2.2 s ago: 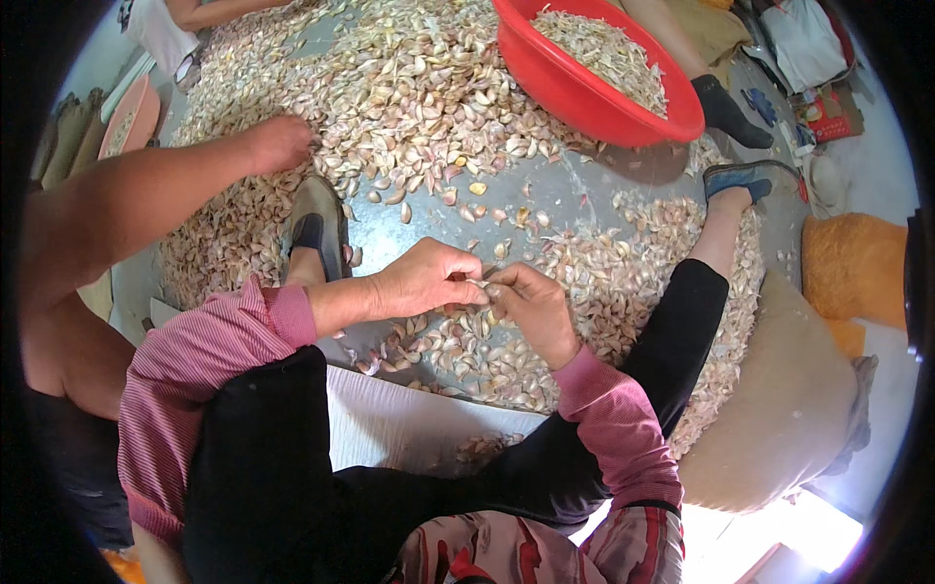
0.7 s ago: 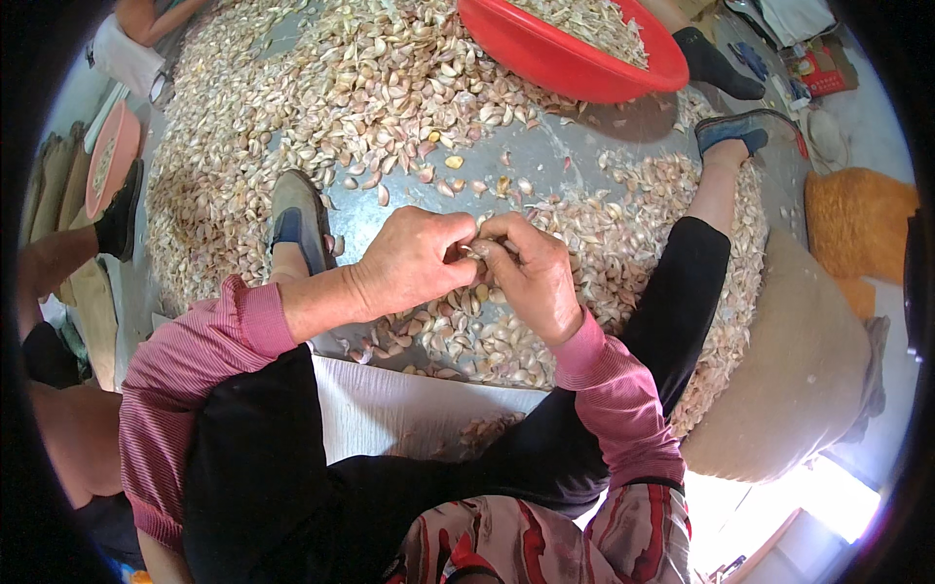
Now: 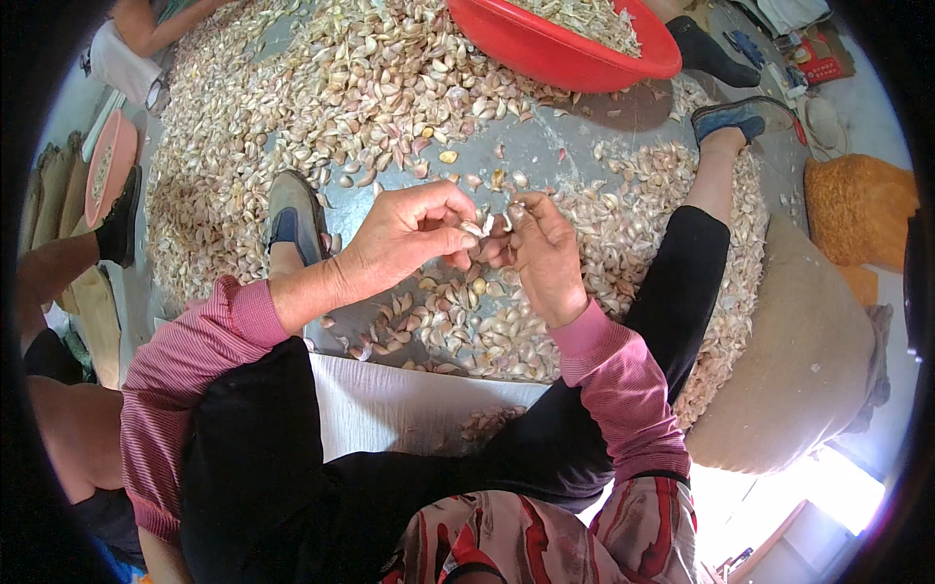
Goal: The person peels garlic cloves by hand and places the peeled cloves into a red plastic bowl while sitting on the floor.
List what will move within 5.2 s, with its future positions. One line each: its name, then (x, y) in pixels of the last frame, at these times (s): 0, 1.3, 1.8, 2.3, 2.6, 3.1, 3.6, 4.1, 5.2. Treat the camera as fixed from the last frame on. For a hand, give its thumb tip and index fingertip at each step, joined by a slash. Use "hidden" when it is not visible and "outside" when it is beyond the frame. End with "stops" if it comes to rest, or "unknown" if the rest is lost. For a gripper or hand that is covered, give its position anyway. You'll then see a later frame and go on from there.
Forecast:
small white garlic bulb: hidden hidden hidden hidden hidden hidden hidden (422, 182) (459, 243)
left hand: (466, 236)/(470, 230) (443, 302)/(463, 263) (429, 293)/(451, 270) (425, 308)/(445, 283) (432, 303)/(452, 280) (380, 228)/(379, 189) (395, 279)/(412, 242) (411, 198)/(409, 177) (453, 256)/(465, 239)
right hand: (512, 213)/(499, 207) (501, 206)/(489, 190) (512, 194)/(506, 183) (551, 139)/(550, 119) outside (429, 158)/(403, 136) (435, 172)/(410, 159) (437, 183)/(423, 168) (485, 227)/(472, 204)

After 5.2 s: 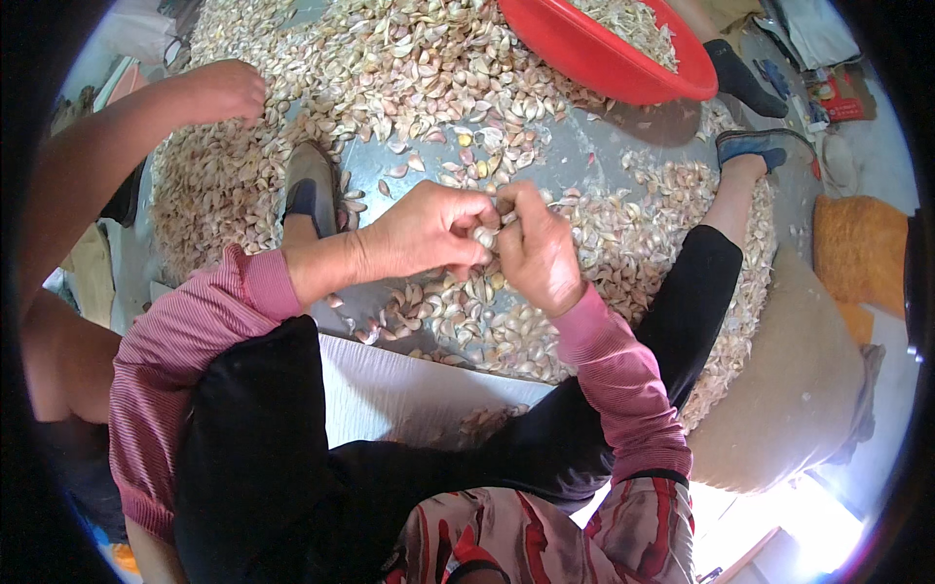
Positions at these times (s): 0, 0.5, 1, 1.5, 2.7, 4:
small white garlic bulb: (486, 237) (493, 212) (518, 219) hidden hidden hidden
left hand: (480, 249)/(492, 233) (487, 223)/(507, 209) (471, 256)/(506, 191) (445, 288)/(480, 242) (431, 223)/(447, 171) (437, 276)/(437, 280)
right hand: (514, 223)/(505, 199) (500, 220)/(501, 217) (524, 233)/(524, 208) (878, 321)/(871, 310) (516, 164)/(504, 143) (485, 182)/(486, 159)

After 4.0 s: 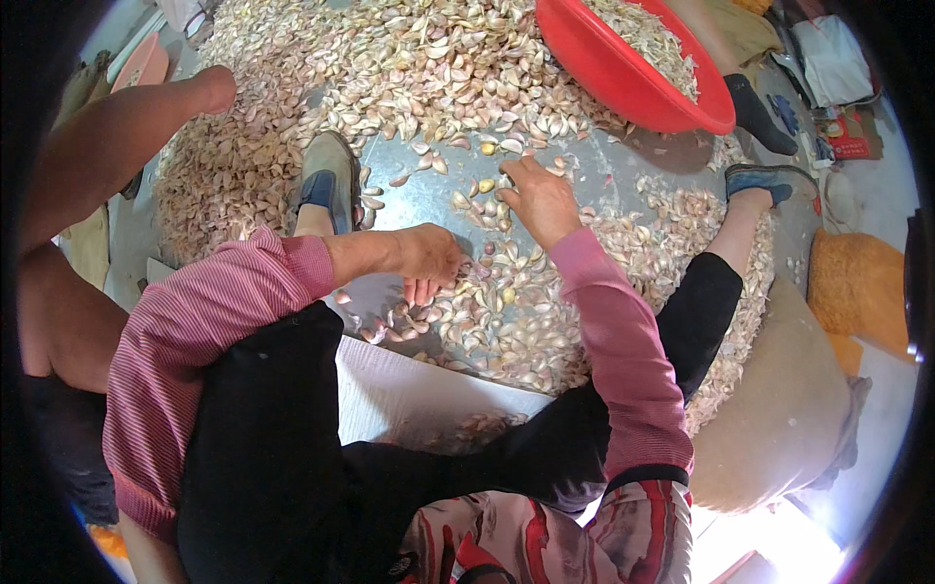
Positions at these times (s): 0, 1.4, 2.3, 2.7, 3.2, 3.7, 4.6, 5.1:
left hand: (449, 280)/(448, 284) (514, 231)/(526, 228) (510, 233)/(510, 229) (513, 234)/(514, 235) (481, 251)/(481, 256) (492, 254)/(494, 236) (402, 286)/(394, 270) (400, 337)/(411, 316)
right hand: (507, 191)/(510, 169) (544, 246)/(544, 236) (523, 253)/(531, 243) (527, 234)/(509, 241) (567, 217)/(564, 206) (560, 218)/(561, 207) (558, 123)/(558, 85) (501, 279)/(494, 264)

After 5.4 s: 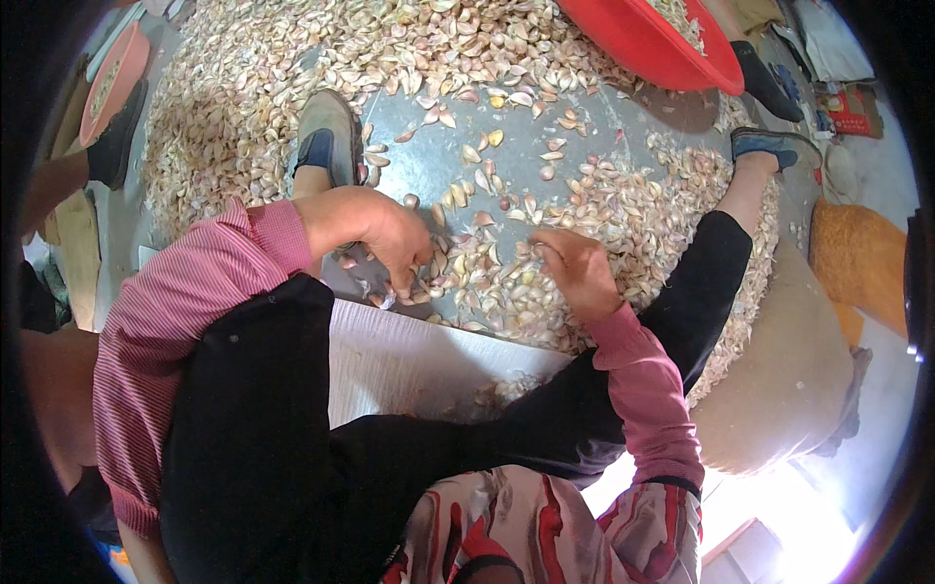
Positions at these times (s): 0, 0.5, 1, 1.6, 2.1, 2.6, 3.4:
left hand: (400, 295)/(400, 273) (403, 316)/(435, 276) (404, 310)/(434, 274) (702, 438)/(737, 371) (748, 436)/(750, 425) (636, 551)/(629, 539) (418, 275)/(421, 262)
right hand: (545, 248)/(536, 234) (491, 268)/(478, 247) (557, 279)/(557, 262) (710, 107)/(704, 110) (745, 131)/(741, 126) (791, 166)/(789, 162) (566, 172)/(567, 143)

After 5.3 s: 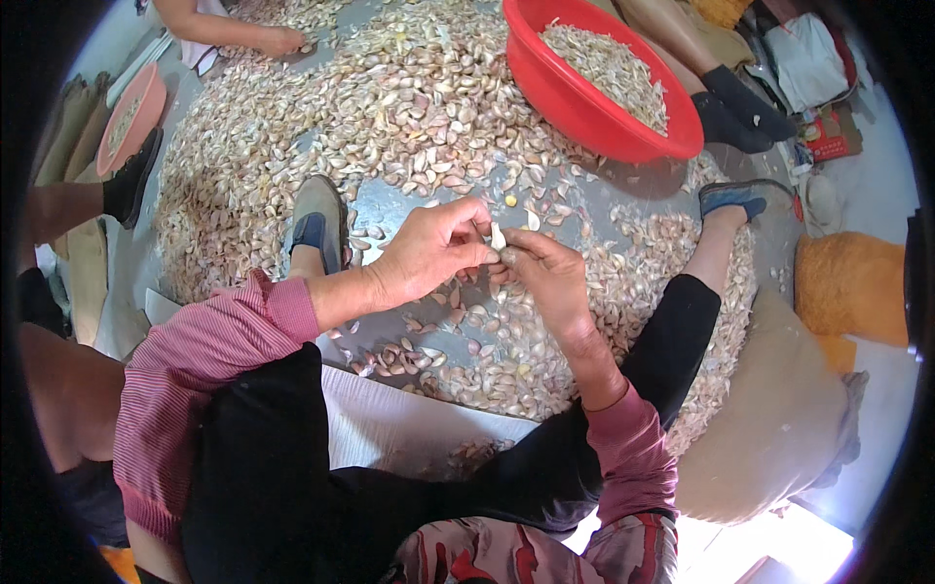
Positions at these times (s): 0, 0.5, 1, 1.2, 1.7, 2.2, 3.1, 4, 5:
garlic clove cluster: (498, 241) (515, 254) (509, 258) hidden hidden hidden (513, 247) hidden hidden
left hand: (488, 255)/(483, 239) (503, 269)/(495, 255) (492, 272)/(517, 244) (488, 283)/(522, 258) (490, 292)/(518, 269) (501, 283)/(527, 265) (508, 225)/(516, 231) (411, 329)/(420, 331) (456, 285)/(448, 282)
right hand: (508, 251)/(497, 233) (516, 259)/(510, 249) (513, 265)/(504, 252) (506, 271)/(508, 260) (507, 271)/(498, 265) (516, 271)/(501, 260) (520, 257)/(498, 260) (465, 262)/(469, 250) (480, 276)/(473, 260)

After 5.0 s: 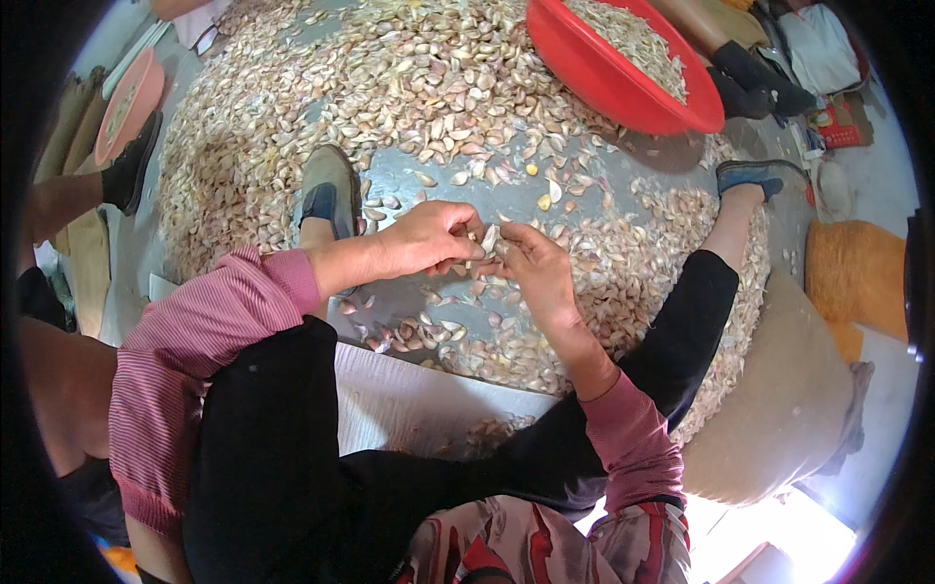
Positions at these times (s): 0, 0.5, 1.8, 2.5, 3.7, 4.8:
garlic clove cluster: (488, 242) (508, 273) (482, 284) (483, 268) hidden hidden
left hand: (482, 255)/(472, 252) (499, 288)/(492, 272) (487, 278)/(485, 280) (470, 283)/(452, 312) (449, 225)/(441, 241) (448, 316)/(447, 306)
right hand: (505, 246)/(497, 230) (498, 281)/(514, 264) (488, 294)/(496, 290) (488, 294)/(489, 295) (516, 194)/(510, 180) (556, 217)/(557, 194)

